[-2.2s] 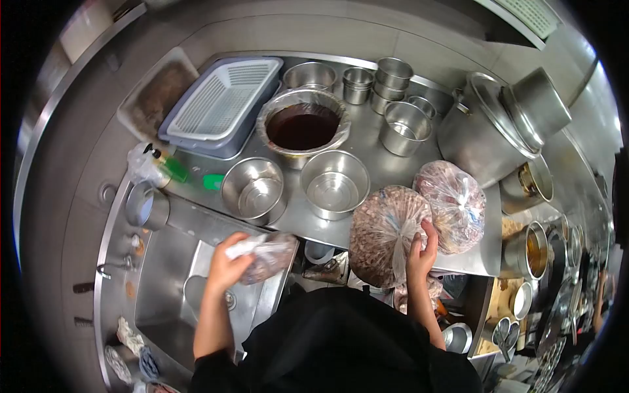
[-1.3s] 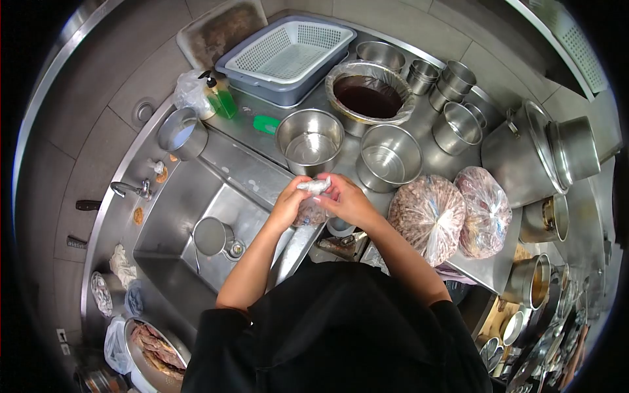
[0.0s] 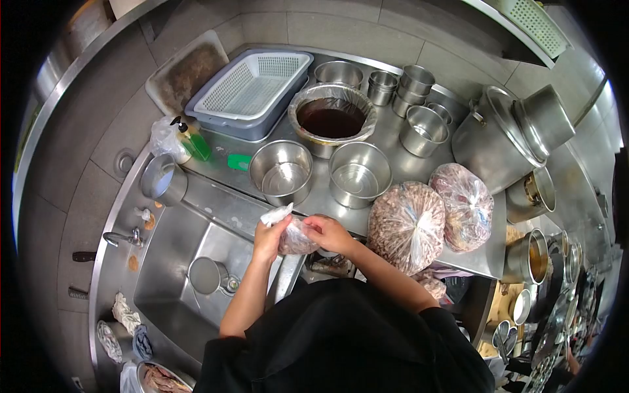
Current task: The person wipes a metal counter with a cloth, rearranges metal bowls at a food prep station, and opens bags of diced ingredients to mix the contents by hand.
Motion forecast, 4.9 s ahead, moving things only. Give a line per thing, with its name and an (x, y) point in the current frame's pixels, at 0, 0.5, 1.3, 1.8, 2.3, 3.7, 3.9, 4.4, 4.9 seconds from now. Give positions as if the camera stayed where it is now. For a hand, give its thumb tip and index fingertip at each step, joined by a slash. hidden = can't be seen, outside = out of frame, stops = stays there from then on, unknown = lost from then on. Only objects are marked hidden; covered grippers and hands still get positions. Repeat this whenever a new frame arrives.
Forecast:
left hand: (289, 215)/(288, 209) (279, 208)/(284, 208) (299, 215)/(295, 216) (298, 215)/(296, 216) (298, 229)/(296, 220) (286, 218)/(284, 214) (277, 218)/(272, 214) (271, 217)/(263, 214) (259, 220)/(255, 220)
right hand: (306, 229)/(304, 223) (317, 207)/(315, 201) (296, 229)/(300, 218) (300, 223)/(304, 224) (301, 224)/(305, 224) (297, 239)/(296, 227) (291, 240)/(298, 240) (306, 250)/(314, 249) (319, 249)/(327, 250)

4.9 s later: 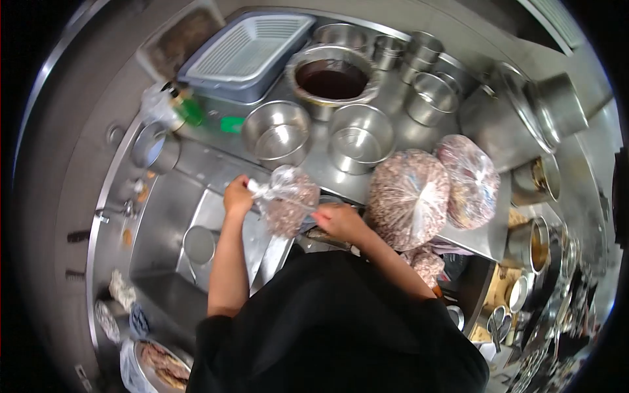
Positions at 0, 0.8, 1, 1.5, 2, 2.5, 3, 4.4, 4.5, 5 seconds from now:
small clear plastic meat bag: (287, 201) (289, 202) (293, 170) (371, 115) (359, 145) (359, 134) (356, 137) stops
left hand: (252, 185)/(247, 185) (278, 187)/(278, 187) (250, 168)/(245, 153) (364, 120)/(352, 88) (354, 135)/(354, 129) (352, 108)/(350, 106) (345, 112)/(345, 106) (341, 115)/(343, 110) (341, 116)/(346, 111) (349, 116)/(346, 115)
right hand: (313, 216)/(322, 218) (286, 187)/(288, 181) (296, 153)/(298, 144) (395, 122)/(400, 118) (373, 127)/(370, 120) (377, 106)/(377, 107) (372, 102)/(373, 102) (376, 108)/(370, 104) (375, 110)/(370, 106) (389, 121)/(382, 117)

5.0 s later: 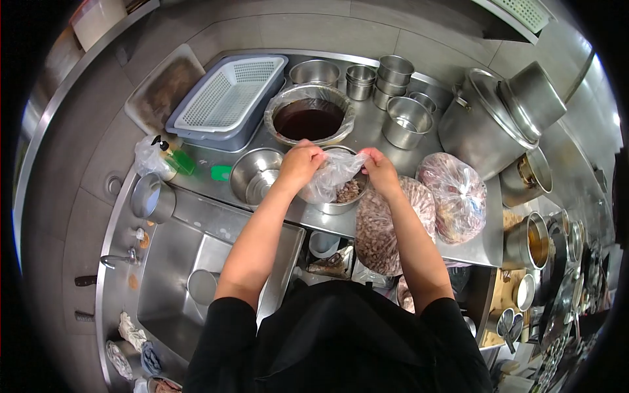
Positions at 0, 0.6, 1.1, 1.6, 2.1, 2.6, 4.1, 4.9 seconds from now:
small clear plastic meat bag: (331, 174) (329, 179) (328, 161) (339, 161) (334, 172) (344, 156) (334, 168) (334, 167)
small steel cup: (422, 101) (422, 101) (422, 101) (422, 101) (422, 101) (422, 101) (418, 112) (361, 62)
left hand: (325, 158)/(322, 157) (329, 146)/(336, 144) (312, 166)/(305, 150) (327, 150)/(332, 146) (326, 153)/(332, 140) (313, 143)/(310, 138) (335, 178)/(330, 164) (335, 178)/(329, 164)
right hand: (364, 155)/(357, 153) (356, 160)/(357, 150) (355, 148)/(358, 148) (357, 156)/(361, 152) (360, 156)/(361, 153) (365, 149)/(366, 147) (417, 116)/(423, 114) (356, 67)/(362, 67)

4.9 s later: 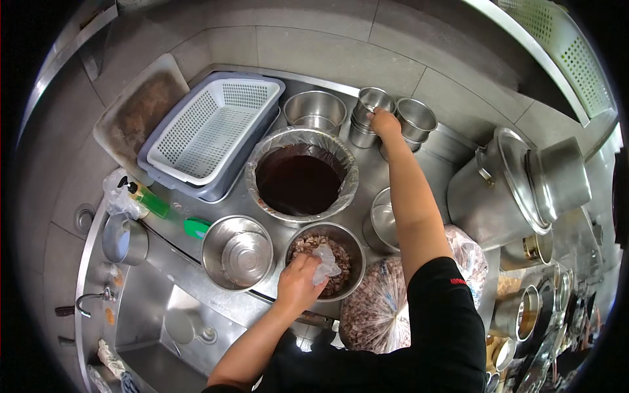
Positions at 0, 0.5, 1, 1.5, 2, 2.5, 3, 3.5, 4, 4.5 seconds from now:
small clear plastic meat bag: (324, 263) (324, 262) (324, 261) (315, 256) (356, 290) (399, 351) (400, 366) (402, 374) (404, 374) (403, 379)
medium straight-sided steel container: (382, 220) (382, 220) (439, 176) (442, 172) stops
plastic-lined steel bowl of dark sauce: (301, 178) (301, 178) (301, 178) (301, 178) (301, 178) (301, 178) (313, 179) (372, 190) (407, 204) (429, 228)
left hand: (324, 275)/(319, 260) (326, 276)/(321, 259) (326, 273)/(321, 259) (307, 249)/(301, 236) (364, 315)/(360, 294) (295, 256)/(284, 232) (267, 173)/(266, 165) (330, 172)/(328, 165) (374, 189)/(369, 178) (417, 212)/(393, 185)
right hand: (367, 111)/(374, 111) (387, 208)/(390, 204) (435, 187)/(434, 180) (316, 274)/(316, 250) (360, 312)/(358, 282) (409, 371)/(416, 354) (404, 386)/(413, 372) (411, 392)/(420, 380) (413, 391)/(422, 379) outside/(427, 383)

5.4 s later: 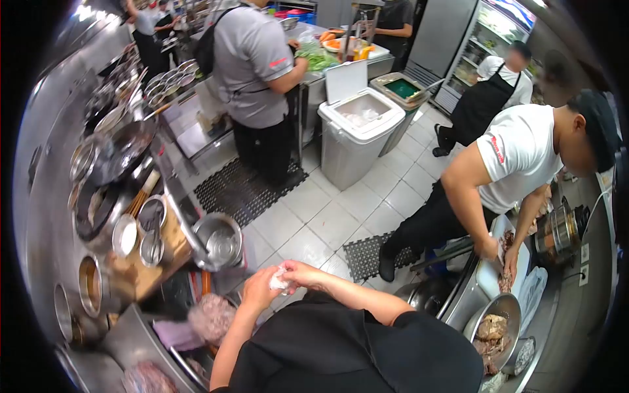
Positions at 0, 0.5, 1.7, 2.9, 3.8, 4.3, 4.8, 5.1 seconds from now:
small clear plastic meat bag: (279, 281) (346, 202) (394, 92) hidden hidden hidden hidden hidden
left hand: (281, 286)/(277, 266) (346, 194)/(349, 180) (417, 115)/(410, 118) (456, 73)/(453, 75) (460, 79)/(457, 80) (467, 88)/(465, 88) (462, 90)/(459, 91) (476, 96)/(476, 98)
right hand: (279, 276)/(275, 272) (359, 194)/(356, 191) (444, 126)/(442, 124) (457, 169)/(456, 172) (467, 128)/(466, 130) (476, 120)/(474, 120) (487, 131)/(487, 132) (488, 120)/(487, 122)

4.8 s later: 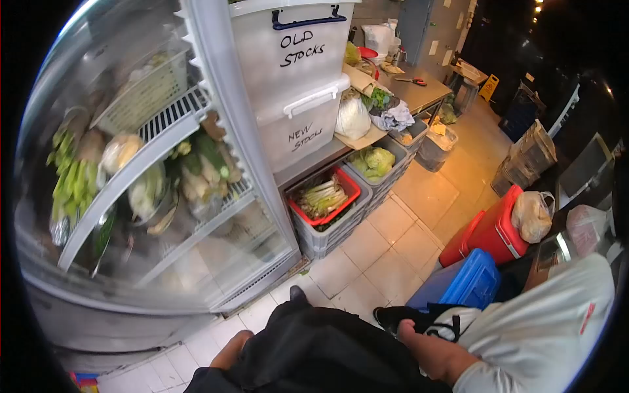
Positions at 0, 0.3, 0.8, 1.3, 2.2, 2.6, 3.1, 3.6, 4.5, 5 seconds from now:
flat empty clear plastic bag: hidden hidden hidden hidden hidden (347, 22) (345, 37) (375, 71) (393, 338) outside
left hand: (259, 336)/(257, 337) (272, 281)/(272, 279) (297, 256)/(295, 258) (338, 235)/(337, 238) (356, 238)/(356, 242) (359, 234)/(359, 239) (366, 239)/(366, 244) (343, 222)/(342, 230) (409, 357)/(403, 360) outside
right hand: (407, 334)/(408, 331) (373, 308)/(373, 309) (400, 77)/(397, 76) (346, 19)/(345, 10) (344, 9)/(342, 6) (346, 20)/(344, 18) (359, 47)/(357, 47) (390, 88)/(389, 89) (379, 348)/(377, 351) outside

